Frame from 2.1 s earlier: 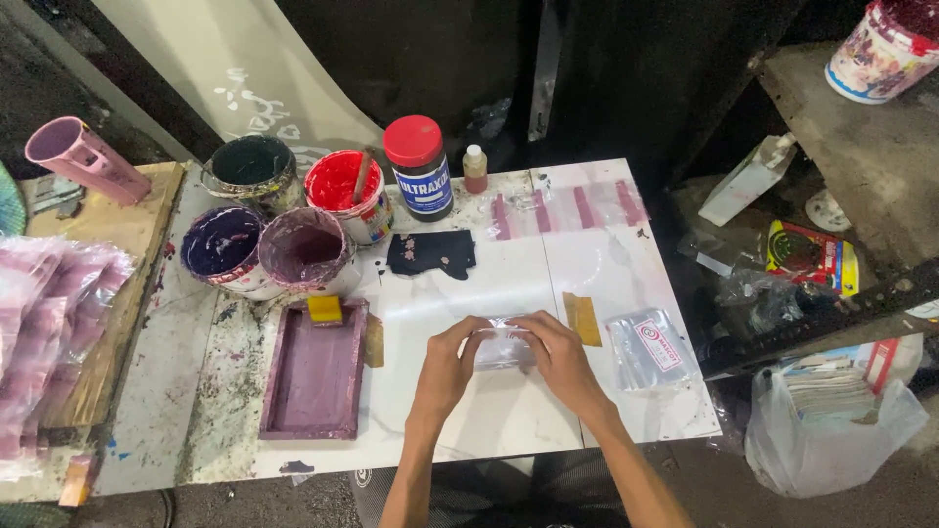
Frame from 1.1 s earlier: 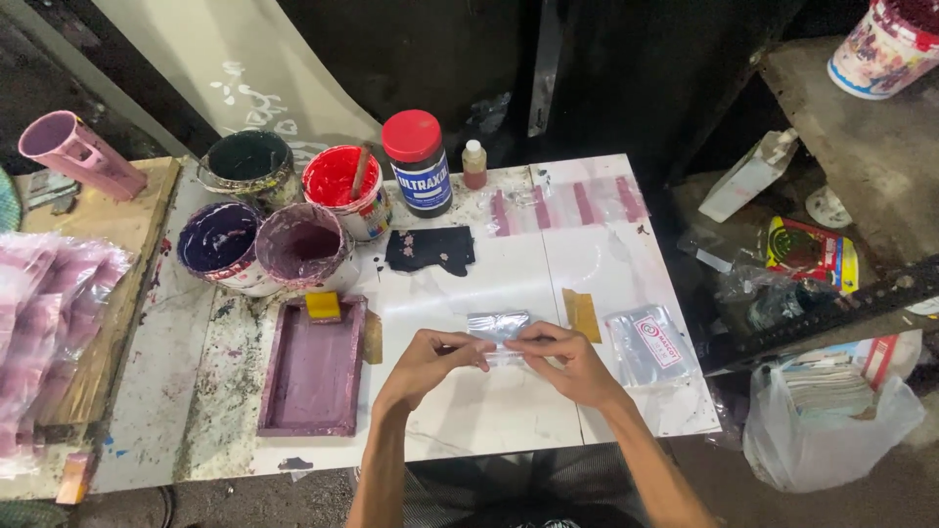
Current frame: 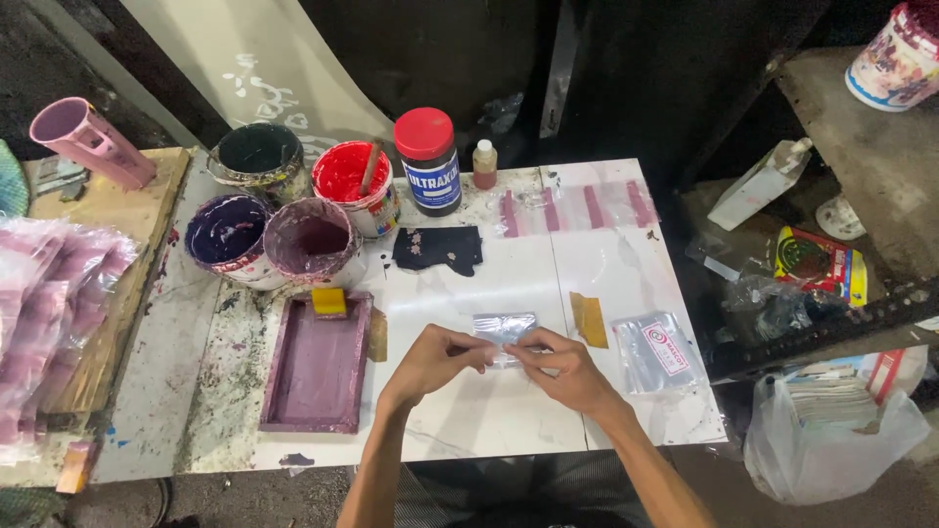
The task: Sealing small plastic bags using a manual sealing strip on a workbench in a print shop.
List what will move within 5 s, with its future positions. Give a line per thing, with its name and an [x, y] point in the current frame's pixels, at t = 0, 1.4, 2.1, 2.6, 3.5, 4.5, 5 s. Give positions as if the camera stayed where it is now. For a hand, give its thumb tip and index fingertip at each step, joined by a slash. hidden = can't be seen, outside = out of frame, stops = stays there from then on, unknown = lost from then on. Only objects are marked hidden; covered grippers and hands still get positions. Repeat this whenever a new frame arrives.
stack of clear plastic bags: [505, 337] [504, 339] [505, 344] [507, 343] [514, 340] [503, 318] [518, 320]
left hand: [496, 354]/[501, 344] [497, 369]/[501, 368] [486, 345]/[498, 322] [489, 336]/[468, 282] [511, 368]/[506, 314] [504, 323]/[494, 309] [534, 345]/[512, 291]
right hand: [518, 364]/[502, 354] [513, 372]/[497, 368] [513, 345]/[508, 330] [605, 290]/[597, 278] [523, 336]/[533, 305] [512, 331]/[523, 324] [531, 326]/[539, 330]

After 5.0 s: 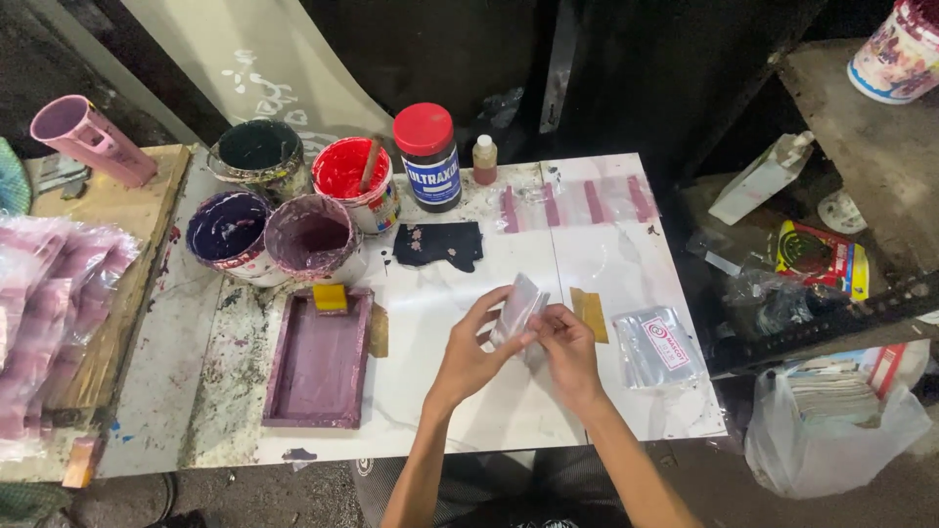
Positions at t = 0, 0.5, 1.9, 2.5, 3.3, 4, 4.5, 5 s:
stack of clear plastic bags: [518, 314] [510, 307] [523, 312] [532, 315] [467, 315] [501, 311] [532, 320] [558, 319]
left hand: [534, 339]/[512, 285] [481, 303]/[488, 289] [488, 311]/[457, 299] [510, 325]/[502, 299] [472, 301]/[474, 309] [542, 365]/[531, 318] [512, 345]/[519, 351] [486, 294]/[494, 289]
right hand: [531, 321]/[540, 324] [561, 304]/[560, 295] [550, 308]/[549, 304] [567, 298]/[566, 297] [557, 297]/[587, 261] [531, 338]/[509, 327] [567, 331]/[559, 324] [597, 327]/[596, 323]

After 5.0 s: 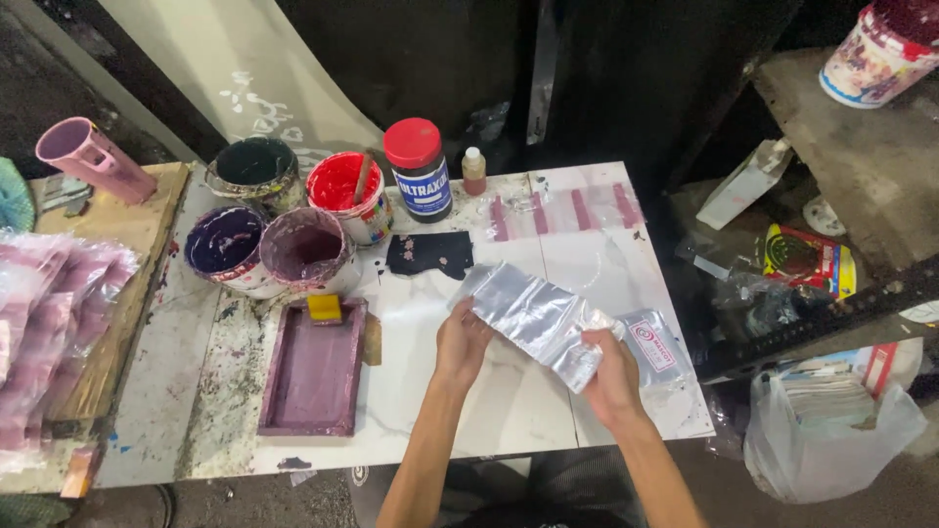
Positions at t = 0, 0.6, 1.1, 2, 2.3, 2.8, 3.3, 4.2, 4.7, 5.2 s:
stack of clear plastic bags: [538, 321] [613, 320] [651, 326] [645, 316] [644, 314] stops
single long clear plastic bag: hidden hidden hidden hidden hidden hidden hidden [636, 316] [646, 320] [639, 284]
left hand: [472, 300]/[481, 296] [549, 257]/[539, 254] [613, 257]/[601, 254] [605, 268]/[598, 260] [603, 275]/[604, 268] [636, 319]/[625, 310] [624, 299]/[631, 303] [623, 300]/[626, 300] [622, 279]/[624, 278] [601, 239]/[605, 235]
right hand: [576, 328]/[577, 325] [651, 354]/[635, 359] [686, 368]/[707, 353] [688, 373]/[703, 348] [684, 372]/[708, 350] [659, 362]/[650, 355] [656, 351]/[651, 348] [654, 309]/[676, 290] [681, 314]/[675, 302] [676, 320]/[667, 312]

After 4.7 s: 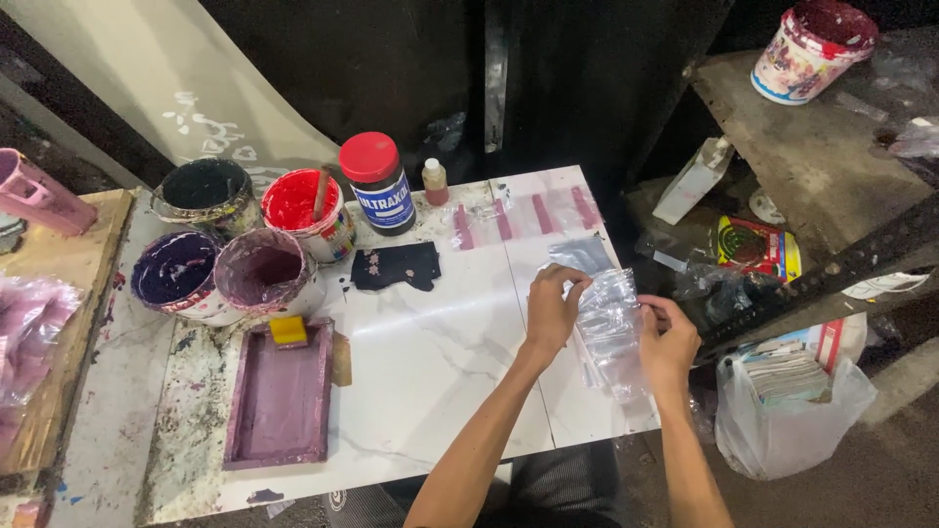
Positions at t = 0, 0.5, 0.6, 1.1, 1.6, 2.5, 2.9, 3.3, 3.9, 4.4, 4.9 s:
single long clear plastic bag: [612, 320] [603, 286] [602, 282] [591, 260] [585, 227] [541, 220] [532, 229] [542, 234] [527, 236] [501, 254] [467, 273]
left hand: [586, 282]/[588, 280] [563, 245]/[566, 241] [558, 238]/[561, 236] [533, 225]/[538, 220] [542, 217]/[547, 211] [514, 232]/[515, 227] [499, 246]/[501, 238] [501, 251]/[503, 243] [486, 255]/[490, 248] [479, 274]/[481, 270] [447, 288]/[445, 287]
right hand: [645, 311]/[638, 301] [641, 317]/[632, 310] [642, 317]/[631, 310] [647, 322]/[626, 314] [654, 328]/[628, 317] [672, 327]/[651, 327] [591, 339]/[564, 321] [610, 270]/[592, 266] [579, 313]/[583, 288] [549, 301]/[547, 278] [507, 286]/[503, 275]

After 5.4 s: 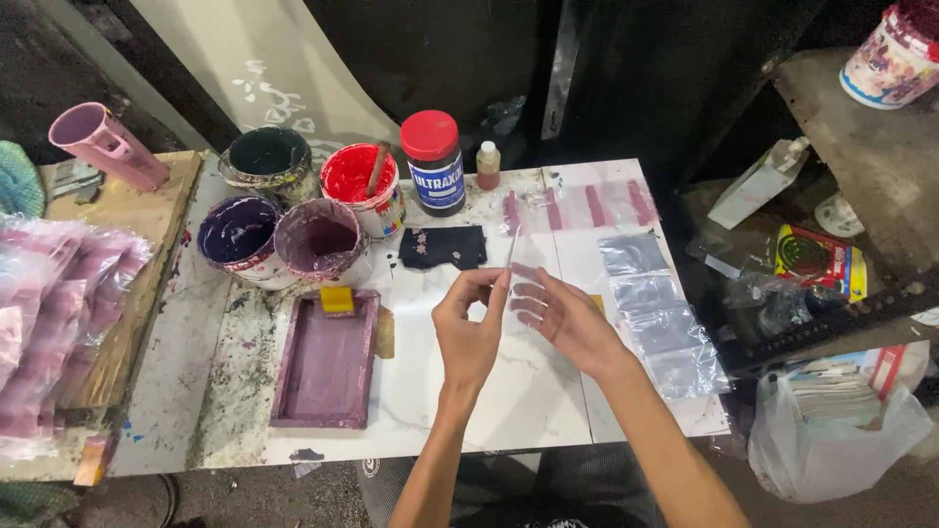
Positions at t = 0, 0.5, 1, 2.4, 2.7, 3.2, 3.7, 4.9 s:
single long clear plastic bag: [518, 271] [534, 312] [508, 318] [481, 322] stops
left hand: [506, 279]/[507, 272] [493, 295]/[532, 319] [441, 318]/[420, 298] [396, 348]/[397, 340] [397, 346]/[395, 339] [398, 350]/[396, 343] [400, 351]/[400, 346] [398, 357]/[388, 348]
right hand: [544, 269]/[519, 271] [548, 274]/[541, 285] [568, 301]/[586, 281] [569, 312]/[558, 298] [558, 313]/[552, 300] [561, 318]/[556, 300] [565, 317]/[559, 299] [564, 326]/[564, 308]

